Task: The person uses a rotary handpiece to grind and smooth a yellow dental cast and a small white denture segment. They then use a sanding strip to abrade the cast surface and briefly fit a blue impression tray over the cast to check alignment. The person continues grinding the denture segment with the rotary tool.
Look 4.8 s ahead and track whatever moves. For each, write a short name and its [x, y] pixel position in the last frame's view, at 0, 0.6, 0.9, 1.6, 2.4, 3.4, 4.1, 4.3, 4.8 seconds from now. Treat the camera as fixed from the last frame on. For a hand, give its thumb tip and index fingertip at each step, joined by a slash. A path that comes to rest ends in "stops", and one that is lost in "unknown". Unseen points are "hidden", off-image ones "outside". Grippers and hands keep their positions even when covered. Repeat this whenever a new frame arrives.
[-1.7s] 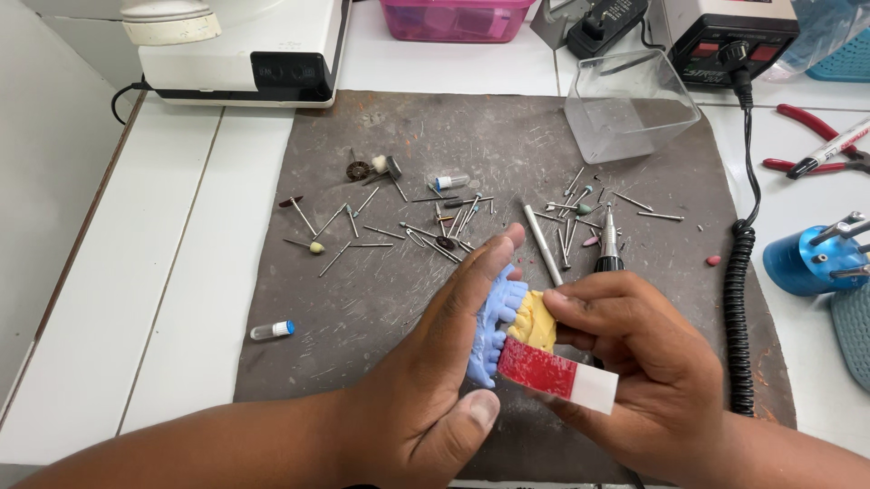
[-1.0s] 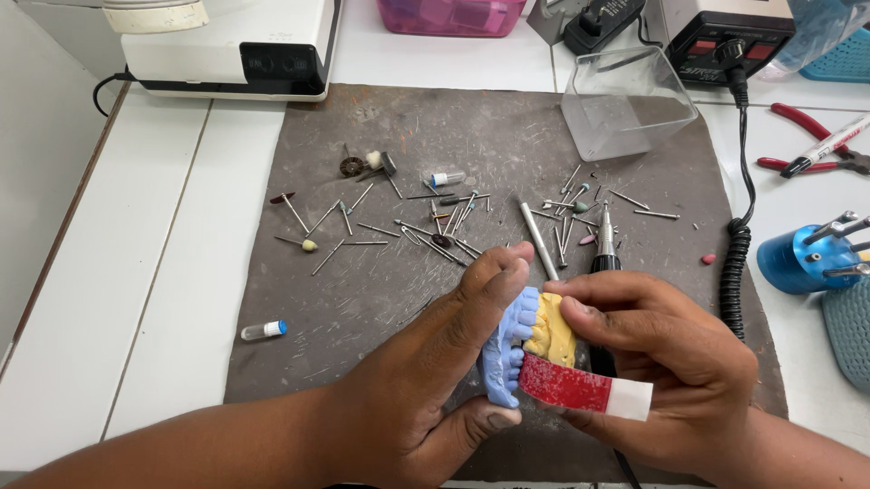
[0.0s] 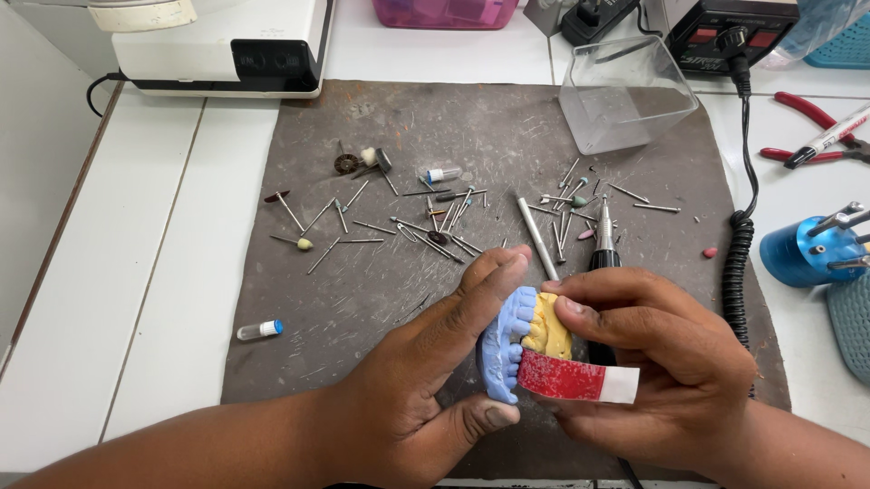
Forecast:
blue dental cast: [506, 344] [507, 348] [509, 355] [506, 353] [506, 354] [439, 257] [432, 269] [419, 252] [405, 251]
yellow dental cast: [546, 327] [548, 333] [550, 339] [548, 338] [549, 337] [565, 263] [549, 272] [533, 319] [544, 304]
red and blue paper strip: [576, 380] [582, 391] [585, 399] [582, 394] [583, 391] [571, 228] [544, 207] stops
left hand: [511, 419]/[507, 270] [512, 427]/[507, 274] [514, 433]/[511, 280] [516, 435]/[513, 288] [512, 432]/[519, 275] [452, 277]/[444, 209] [432, 244]/[431, 214] [411, 236]/[403, 207] [505, 380]/[544, 371]
right hand: [553, 400]/[566, 306] [556, 406]/[565, 309] [562, 408]/[567, 313] [559, 411]/[569, 311] [558, 409]/[567, 316] [626, 268]/[563, 239] [575, 274]/[552, 242] [550, 302]/[544, 274] [565, 296]/[589, 246]

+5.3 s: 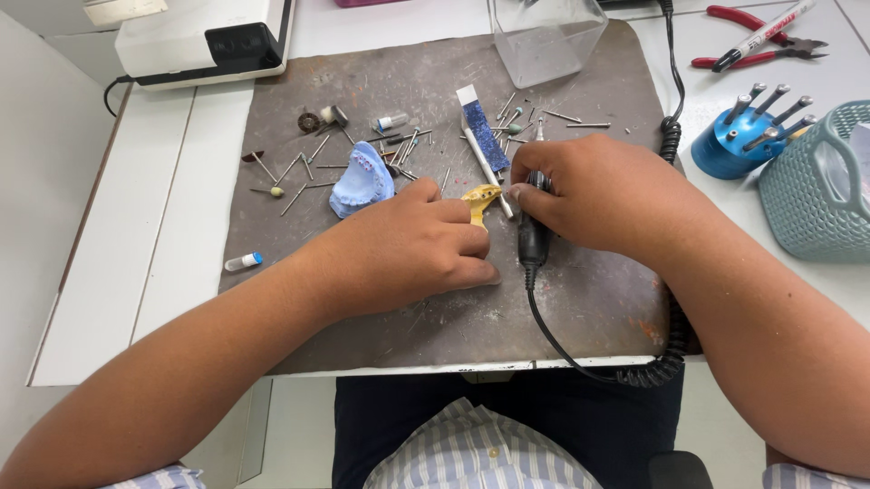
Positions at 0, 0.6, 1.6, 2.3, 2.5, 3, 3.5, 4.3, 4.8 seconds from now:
small white denture segment: [472, 245] [467, 220] [462, 201] [457, 205] [454, 216] [454, 227] [449, 221] [459, 239] [457, 247]
corded rotary handpiece: [534, 217] [523, 175] [499, 176] [490, 190] [477, 202] [477, 214] [484, 177] [502, 170] [473, 219]
left hand: [458, 270]/[486, 278] [465, 233]/[485, 201] [457, 219]/[481, 185] [452, 226]/[462, 199] [449, 242]/[452, 207] [444, 251]/[451, 218] [429, 245]/[452, 222] [440, 260]/[462, 236] [438, 264]/[465, 248]
right hand: [519, 198]/[521, 181] [526, 205]/[524, 172] [481, 228]/[486, 184] [482, 229]/[484, 192] [477, 240]/[480, 205] [478, 249]/[490, 199] [488, 238]/[500, 192] [488, 235]/[535, 213] [464, 264]/[522, 239]

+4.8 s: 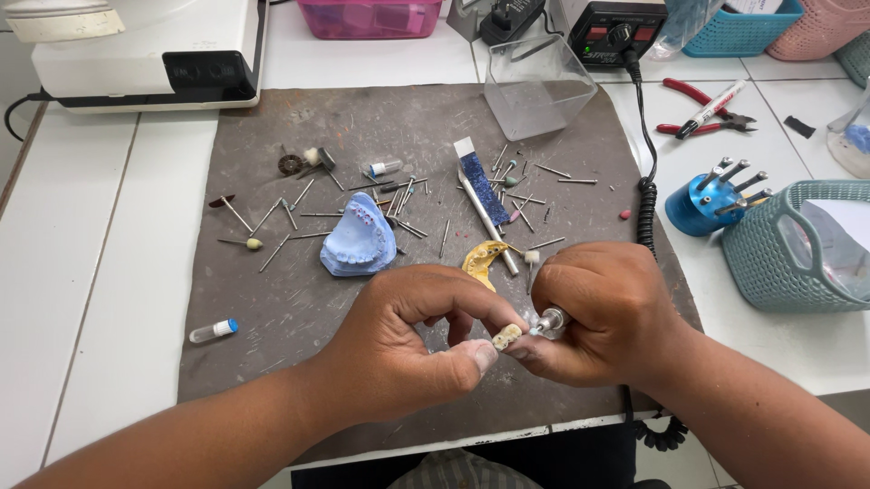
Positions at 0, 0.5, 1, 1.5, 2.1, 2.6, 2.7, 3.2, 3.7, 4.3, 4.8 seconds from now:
small white denture segment: [506, 337] [506, 346] [506, 348] [506, 351] [505, 357] [504, 358] [505, 359] [496, 320] [502, 332] [508, 324] [495, 313]
corded rotary handpiece: [552, 322] [546, 327] [545, 327] [545, 328] [546, 333] [548, 336] [549, 336] [566, 316] [576, 352] [573, 360] [568, 246]
left hand: [484, 355]/[513, 337] [482, 362]/[504, 352] [480, 364]/[503, 350] [480, 365]/[499, 354] [478, 372]/[498, 357] [478, 373]/[505, 360] [477, 373]/[506, 359] [481, 351]/[484, 316] [483, 356]/[497, 330] [493, 335]/[503, 324] [479, 304]/[495, 310]
right hand: [503, 349]/[558, 319] [504, 359]/[550, 322] [502, 361]/[552, 322] [503, 363]/[551, 324] [503, 367]/[554, 324] [504, 365]/[557, 325] [504, 363]/[557, 323] [507, 350]/[557, 308] [510, 338]/[507, 305] [503, 339]/[527, 316] [553, 258]/[556, 255]

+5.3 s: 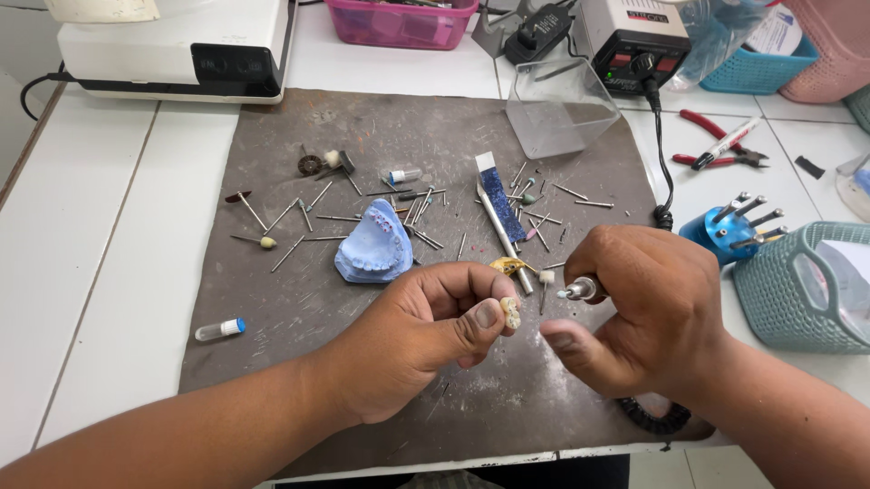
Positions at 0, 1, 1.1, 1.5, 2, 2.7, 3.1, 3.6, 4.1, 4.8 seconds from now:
small white denture segment: [510, 314] [529, 336] [528, 336] [524, 335] [522, 335] [524, 339] stops
corded rotary handpiece: [585, 288] [567, 329] [565, 330] stops
left hand: [497, 305]/[514, 315] [517, 331]/[526, 338] [515, 330]/[526, 338] [513, 329]/[522, 334] [511, 330]/[522, 332] [515, 332]/[524, 338] stops
right hand: [539, 326]/[585, 283] [516, 352]/[592, 323] [514, 352]/[593, 324] stops

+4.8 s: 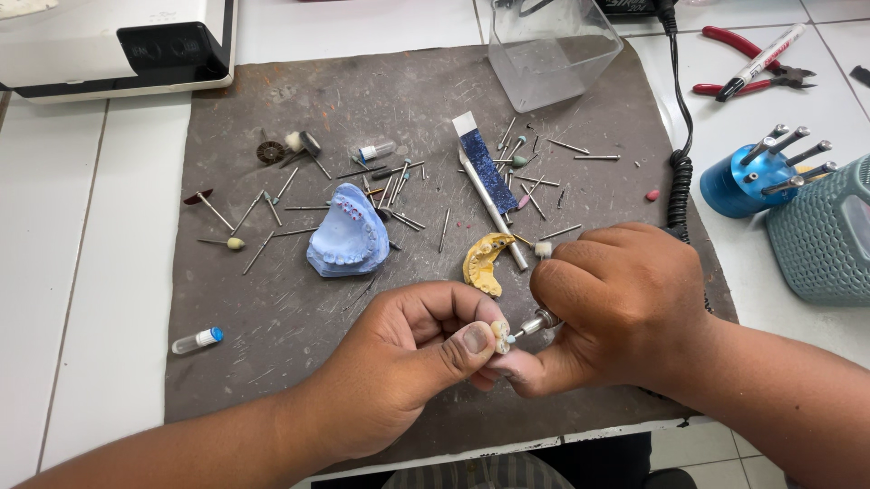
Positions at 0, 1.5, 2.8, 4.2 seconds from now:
small white denture segment: [500, 337] [503, 347] [504, 357] [503, 362]
left hand: [484, 330]/[503, 333] [486, 338]/[504, 346] [489, 348]/[502, 360] [489, 351]/[498, 362]
right hand: [482, 352]/[578, 313] [485, 359]/[581, 317] [499, 364]/[590, 310] [495, 364]/[589, 314]

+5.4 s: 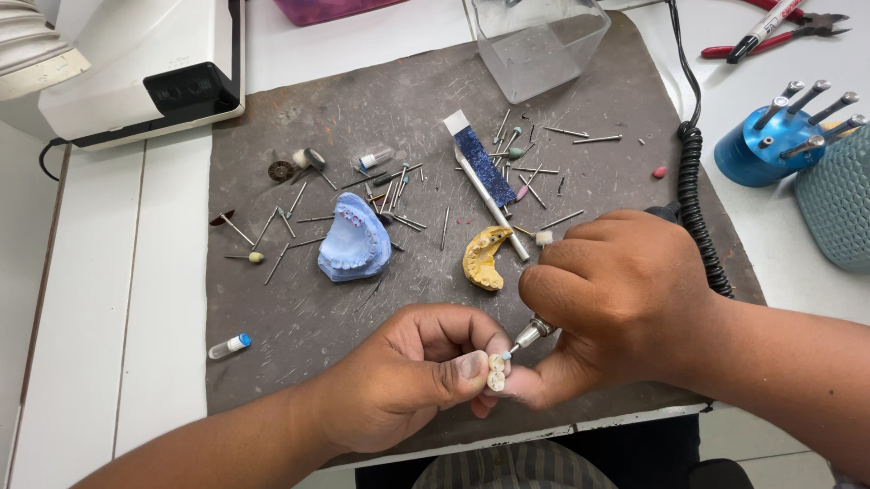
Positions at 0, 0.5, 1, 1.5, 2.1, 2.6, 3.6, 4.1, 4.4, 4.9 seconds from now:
small white denture segment: [496, 372] [495, 369] [487, 335] [488, 339] [488, 336] [489, 334] [489, 331] [490, 328] stops
corded rotary handpiece: [537, 329] [537, 328] [535, 315] [531, 315] [529, 319] [529, 311] [530, 318] [527, 314] stops
left hand: [479, 364]/[500, 368] [477, 360]/[496, 367] [477, 343]/[482, 331] [485, 348]/[477, 332] [485, 345]/[477, 330] [482, 340]/[474, 327] [471, 326]/[492, 336] [473, 325]/[494, 329] stops
right hand: [487, 374]/[574, 310] [495, 368]/[572, 306] [493, 343]/[558, 303] [495, 347]/[561, 310] [495, 345]/[561, 308] [499, 339]/[564, 305] [490, 342]/[566, 306] [489, 336]/[566, 308] [489, 336]/[563, 304] [487, 338]/[561, 303]

